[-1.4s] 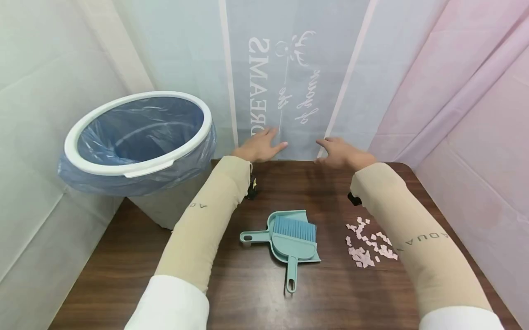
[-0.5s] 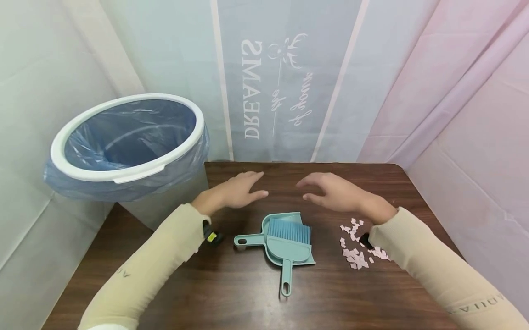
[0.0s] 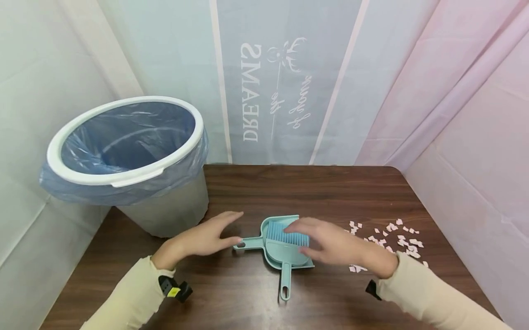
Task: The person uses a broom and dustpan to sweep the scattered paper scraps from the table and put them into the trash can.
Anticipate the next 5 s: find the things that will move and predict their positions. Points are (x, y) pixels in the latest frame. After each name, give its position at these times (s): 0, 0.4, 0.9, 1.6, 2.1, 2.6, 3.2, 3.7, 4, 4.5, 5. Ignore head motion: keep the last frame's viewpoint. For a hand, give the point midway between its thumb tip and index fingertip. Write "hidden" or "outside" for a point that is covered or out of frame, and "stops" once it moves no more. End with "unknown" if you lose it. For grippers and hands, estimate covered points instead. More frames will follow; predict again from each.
teal hand brush: (287, 250) (287, 250) (287, 250) (287, 249) (288, 237) (284, 222) (289, 218) (294, 214) (309, 203) (336, 221) (357, 255)
left hand: (246, 227) (247, 242) (256, 246) (260, 244) stops
right hand: (295, 243) (282, 281) (280, 289) (282, 285) (287, 254) (292, 226) (299, 216) (306, 208) (326, 196) (352, 208) (366, 234)

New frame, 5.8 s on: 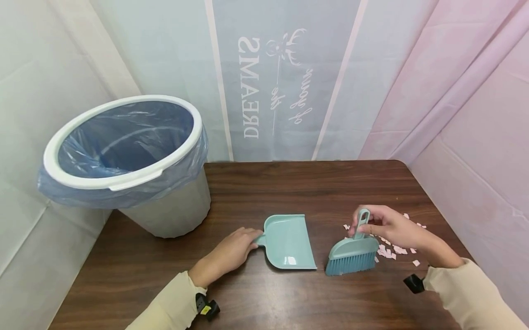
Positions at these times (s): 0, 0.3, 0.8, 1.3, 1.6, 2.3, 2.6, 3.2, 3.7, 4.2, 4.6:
teal hand brush: (354, 249) (350, 237) (345, 221) (346, 202) (346, 202) (357, 205) (368, 210) (364, 232) (352, 232) (350, 225) (344, 227)
bunch of pink paper scraps: (357, 255) (357, 255) (357, 255) (357, 255) (357, 255) (357, 255) (357, 255) (348, 232) (340, 233) (333, 236) (331, 236)
right hand: (363, 231) (361, 222) (361, 206) (363, 198) (365, 200) (375, 192) (380, 194) (367, 211) (358, 214) (359, 209) (351, 213)

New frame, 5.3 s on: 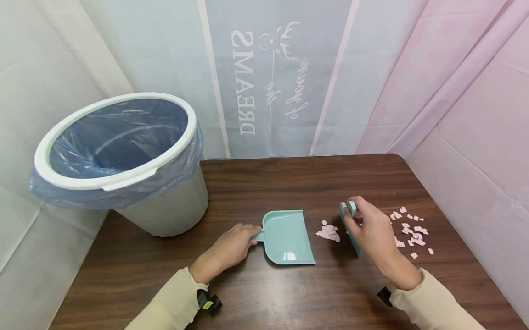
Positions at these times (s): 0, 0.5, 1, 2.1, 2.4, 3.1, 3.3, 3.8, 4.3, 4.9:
teal hand brush: (350, 226) (341, 229) (320, 233) (318, 227) (323, 226) (327, 228) (328, 228) (326, 228) (315, 230) (315, 228)
bunch of pink paper scraps: (328, 232) (327, 232) (310, 232) (292, 236) (292, 235) (293, 236) (293, 237) (286, 232) stops
right hand: (355, 210) (341, 214) (324, 214) (328, 207) (333, 207) (335, 209) (335, 209) (331, 209) (319, 212) (324, 208)

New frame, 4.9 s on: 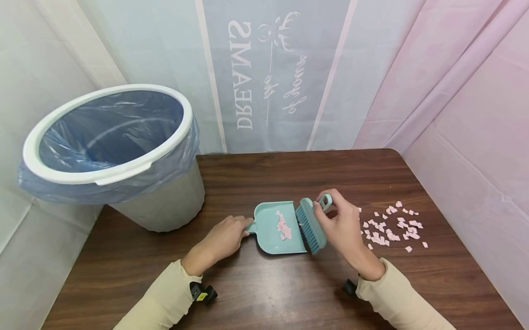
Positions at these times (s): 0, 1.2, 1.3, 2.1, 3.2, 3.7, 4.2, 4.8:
teal plastic dustpan: (275, 227) (275, 227) (276, 227) (275, 227) (275, 228) (274, 226) (267, 220) (255, 214)
teal hand brush: (312, 224) (314, 224) (314, 224) (324, 224) (377, 225) stops
bunch of pink paper scraps: (283, 227) (283, 227) (283, 227) (283, 227) (283, 227) (282, 226) (277, 221) (269, 213)
left hand: (254, 230) (254, 231) (254, 231) (254, 231) (254, 232) (251, 231) (240, 221) (219, 211)
right hand: (322, 203) (323, 203) (322, 203) (334, 201) (396, 202) stops

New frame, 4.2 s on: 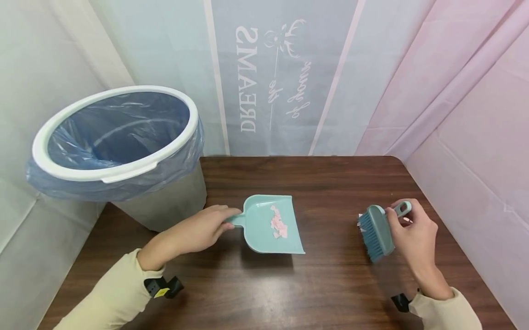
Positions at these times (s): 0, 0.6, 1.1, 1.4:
teal plastic dustpan: (269, 223) (257, 216) (235, 198) (211, 172)
bunch of pink paper scraps: (279, 224) (271, 216) (253, 197) (232, 170)
left hand: (241, 223) (222, 212) (191, 194) (158, 169)

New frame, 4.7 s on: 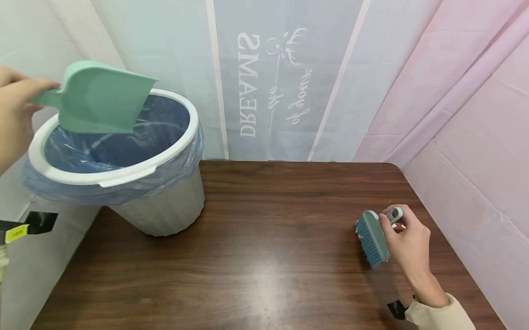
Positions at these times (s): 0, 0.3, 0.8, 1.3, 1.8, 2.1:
teal plastic dustpan: (99, 99) (99, 95) (100, 80) (95, 59) (127, 76) (150, 87)
left hand: (36, 86) (38, 80) (31, 64) (26, 55) (55, 68) (83, 94)

